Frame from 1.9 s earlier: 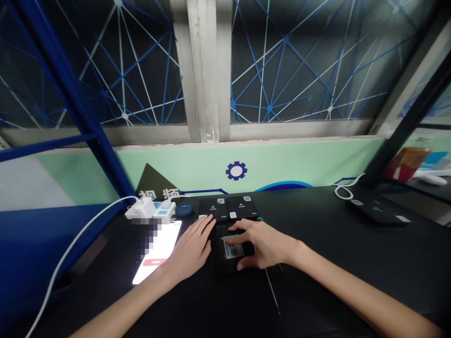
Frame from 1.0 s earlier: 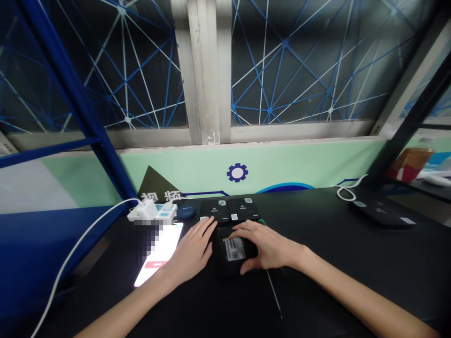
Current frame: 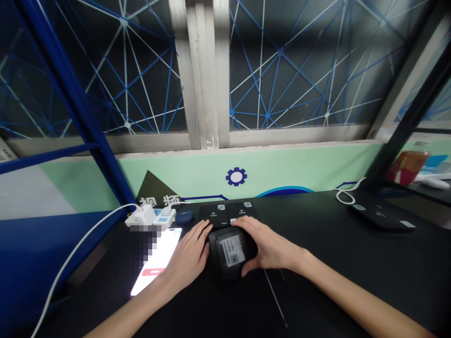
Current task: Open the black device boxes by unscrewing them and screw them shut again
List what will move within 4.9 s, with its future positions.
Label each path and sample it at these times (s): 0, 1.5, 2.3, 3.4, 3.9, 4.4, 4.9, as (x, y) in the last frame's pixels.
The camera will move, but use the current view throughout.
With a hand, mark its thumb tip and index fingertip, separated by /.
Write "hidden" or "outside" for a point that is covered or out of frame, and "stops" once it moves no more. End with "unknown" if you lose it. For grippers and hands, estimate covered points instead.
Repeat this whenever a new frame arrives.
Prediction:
black device box with stickers: (233, 252) (226, 256) (226, 258) (227, 258) (224, 259) (213, 218) (216, 213)
left hand: (205, 243)/(215, 226) (215, 247)/(213, 244) (216, 247)/(195, 271) (226, 290)/(228, 238) (226, 292)/(232, 241) (216, 237)/(220, 209) (218, 227)/(221, 204)
right hand: (244, 277)/(231, 226) (257, 258)/(230, 248) (236, 299)/(228, 242) (258, 231)/(269, 238) (253, 233)/(268, 240) (253, 233)/(267, 241) (253, 239)/(267, 245)

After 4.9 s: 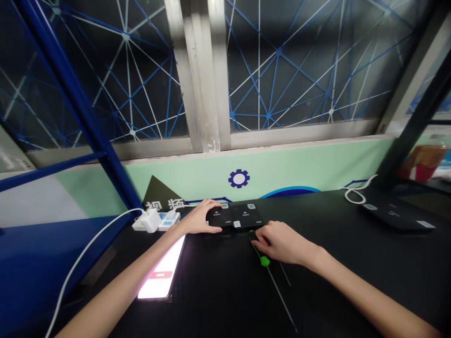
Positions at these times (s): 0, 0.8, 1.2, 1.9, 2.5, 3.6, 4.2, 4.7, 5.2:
black device box with stickers: (246, 215) (247, 215) (246, 205) (231, 269) (234, 265) (233, 257) (236, 255) (237, 256) (239, 259)
left hand: (222, 230)/(224, 206) (250, 233)/(246, 207) (249, 221)/(244, 193) (224, 307)/(231, 242) (232, 300)/(232, 240) (235, 289)/(228, 233) (237, 281)/(230, 232) (239, 282)/(231, 234) (242, 286)/(230, 236)
right hand: (257, 241)/(271, 248) (258, 252)/(271, 255) (257, 252)/(270, 257) (259, 249)/(270, 255) (258, 237)/(269, 244) stops

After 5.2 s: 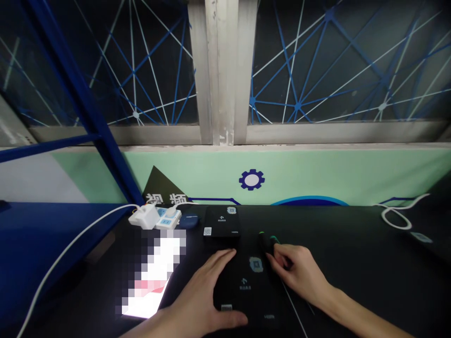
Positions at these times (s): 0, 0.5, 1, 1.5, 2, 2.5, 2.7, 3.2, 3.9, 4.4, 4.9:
left hand: (248, 328)/(236, 251) (239, 305)/(234, 251) (236, 301)/(229, 249) (235, 303)/(230, 255) (237, 307)/(232, 256) (236, 310)/(235, 260) (236, 310)/(234, 262) (238, 328)/(233, 263) (241, 318)/(234, 255) (227, 277)/(230, 260) (232, 298)/(234, 282)
right hand: (270, 255)/(289, 269) (271, 257)/(290, 270) (274, 259)/(292, 272) (272, 258)/(292, 271) (271, 257)/(291, 271) (272, 258)/(291, 272) (271, 258)/(291, 272) (273, 257)/(288, 271) (268, 276)/(262, 249) (273, 282)/(267, 254) (280, 294)/(276, 284)

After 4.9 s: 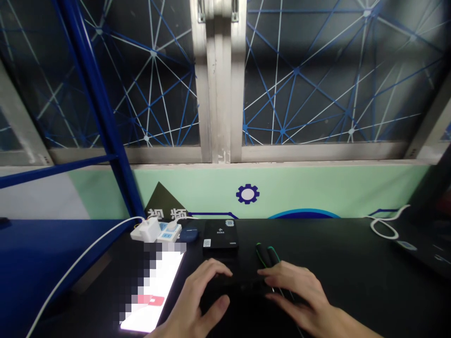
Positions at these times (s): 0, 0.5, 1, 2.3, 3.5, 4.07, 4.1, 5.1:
bright green and black screwdriver: (274, 279) (274, 279) (274, 279) (274, 277) (290, 247) (287, 252) (287, 251) (264, 247)
left hand: (229, 296)/(231, 284) outside/(235, 270) outside/(234, 267) (236, 330)/(232, 256) outside/(237, 270) (240, 318)/(235, 266) (240, 318)/(236, 266) (237, 314)/(234, 263)
right hand: (273, 296)/(268, 283) outside/(262, 305) outside/(262, 315) (279, 279)/(284, 293) (284, 250)/(280, 257) (280, 256)/(276, 266) (281, 256)/(276, 266) (259, 261)/(257, 262)

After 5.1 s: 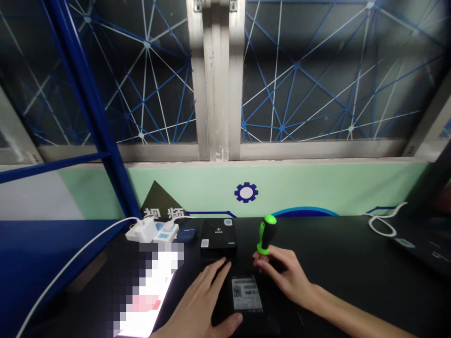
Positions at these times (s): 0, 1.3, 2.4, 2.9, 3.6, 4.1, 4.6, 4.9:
bright green and black screwdriver: (264, 248) (260, 245) (268, 248) (260, 256) (265, 245) (274, 238) (289, 266) (289, 266)
right hand: (258, 261)/(257, 263) (256, 260)/(256, 269) (254, 264)/(259, 267) (253, 267)/(254, 269) (255, 261)/(257, 262) (267, 248)/(261, 250) (274, 250)/(265, 268) (277, 247)/(269, 269)

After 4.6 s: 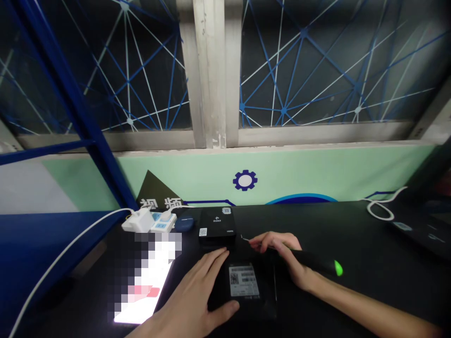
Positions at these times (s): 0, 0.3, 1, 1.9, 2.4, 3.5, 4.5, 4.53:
black device box with stickers: (244, 284) (243, 286) (244, 286) (243, 286) (243, 288) (236, 293) stops
bright green and black screwdriver: (289, 254) (288, 254) (280, 258) (279, 259) (284, 253) (285, 242) (248, 238) (249, 238)
left hand: (232, 304)/(228, 253) (231, 305)/(228, 252) (234, 307)/(229, 252) (234, 307)/(231, 252) (230, 293)/(224, 251) (224, 283)/(231, 260) (222, 277)/(225, 258) (222, 277)/(224, 257)
right hand: (274, 239)/(264, 257) (277, 236)/(268, 258) (274, 248)/(263, 266) (267, 253)/(264, 271) (273, 239)/(269, 263) (275, 223)/(275, 250) (230, 232)/(248, 257) (229, 233)/(248, 257)

